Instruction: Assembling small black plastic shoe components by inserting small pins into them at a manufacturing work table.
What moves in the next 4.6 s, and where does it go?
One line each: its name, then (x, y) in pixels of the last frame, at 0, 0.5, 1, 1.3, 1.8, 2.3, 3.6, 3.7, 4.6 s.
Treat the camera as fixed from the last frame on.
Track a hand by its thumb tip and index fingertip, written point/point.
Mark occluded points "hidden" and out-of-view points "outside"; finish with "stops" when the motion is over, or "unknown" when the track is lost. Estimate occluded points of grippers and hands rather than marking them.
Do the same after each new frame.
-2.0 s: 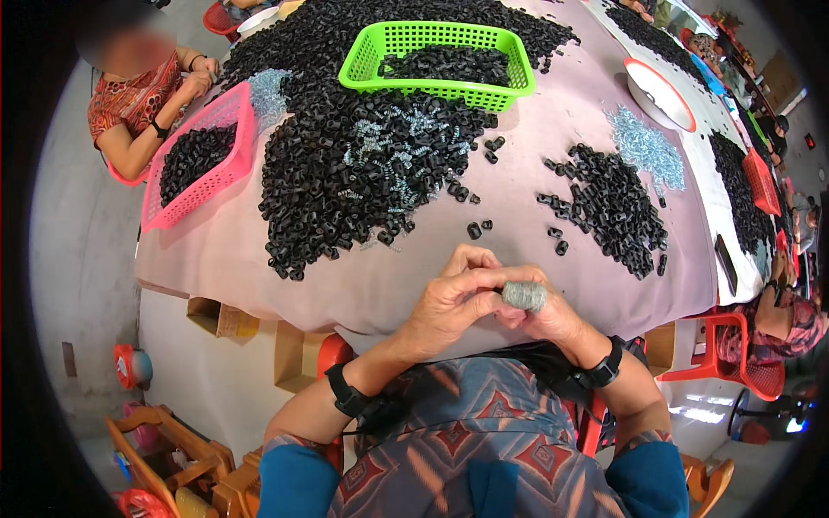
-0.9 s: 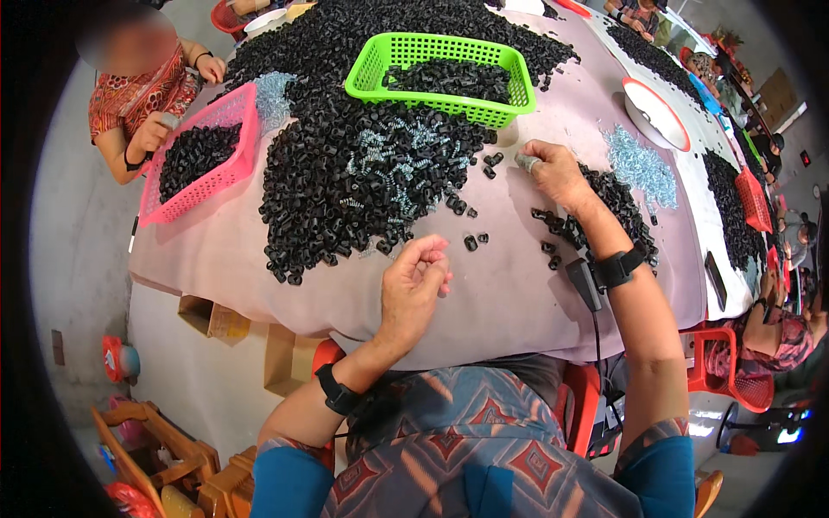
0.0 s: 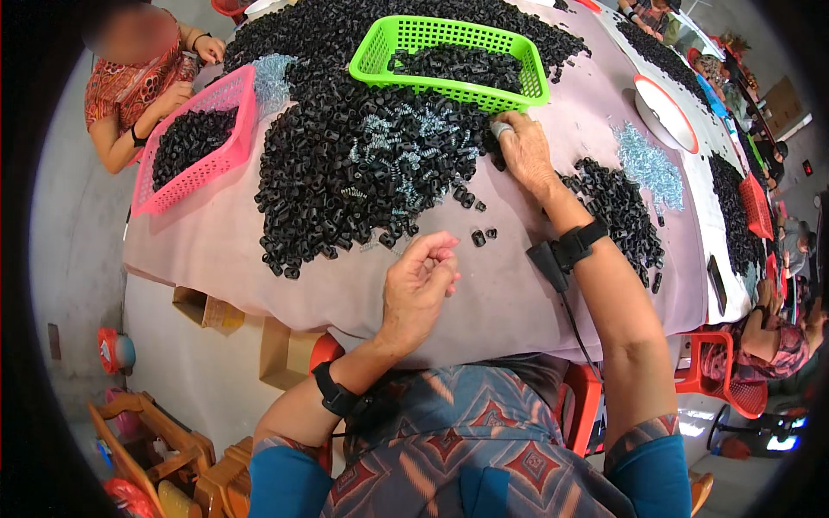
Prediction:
handful of black plastic parts: (496, 152) (492, 152) (492, 156) (486, 154) (473, 209) (487, 239) (515, 243) stops
left hand: (452, 261)/(455, 241) (453, 262)/(457, 245) (454, 263)/(458, 245) (455, 260)/(460, 244) (450, 262)/(451, 235) (441, 264)/(451, 237) (420, 246)/(427, 227) (420, 246)/(428, 227) (426, 253)/(435, 229)
right hand: (498, 128)/(498, 122) (494, 125)/(489, 114) (493, 129)/(486, 119) (480, 129)/(480, 119) (472, 182)/(466, 170) (493, 217)/(488, 196) (463, 250)/(447, 224) (464, 254)/(448, 228) (494, 226)/(481, 218)

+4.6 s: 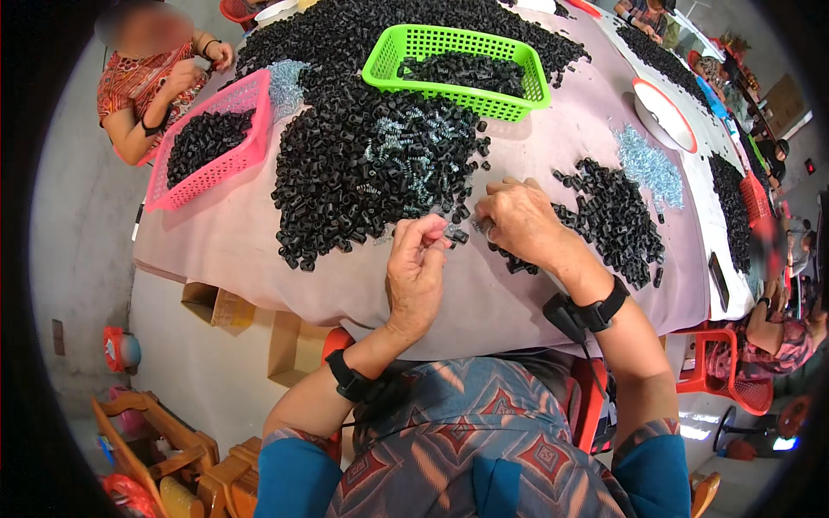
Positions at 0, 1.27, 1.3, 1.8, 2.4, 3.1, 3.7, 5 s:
small black plastic part: hidden hidden hidden hidden (454, 242) (471, 250) (458, 239) (457, 235)
left hand: (436, 248)/(444, 225) (432, 256)/(439, 241) (431, 257)/(439, 243) (426, 237)/(432, 218) (428, 238)/(431, 213) (472, 255)/(475, 242) (457, 245)/(461, 234) (454, 242)/(457, 229)
right hand: (499, 223)/(487, 216) (677, 138)/(672, 139) (669, 146)/(664, 148) (534, 234)/(534, 232) (482, 258)/(461, 233) (491, 273)/(473, 241) (519, 266)/(500, 248) (509, 241)/(492, 224)

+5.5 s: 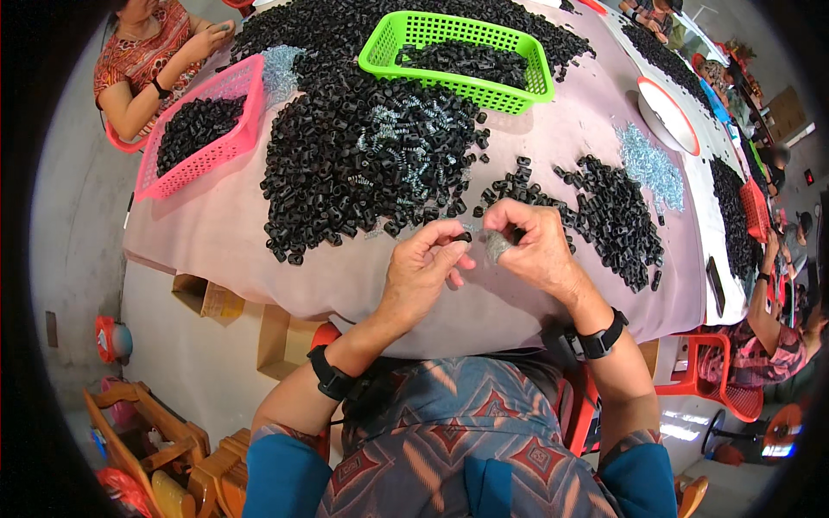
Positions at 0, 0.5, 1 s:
small black plastic part: (462, 237) (444, 237) (444, 237)
small black plastic part: hidden (419, 208) (383, 193)
left hand: (461, 243)/(465, 231) (419, 216)/(423, 203) (378, 199)/(379, 185)
right hand: (495, 243)/(495, 229) (507, 229)/(500, 212) (510, 241)/(487, 222)

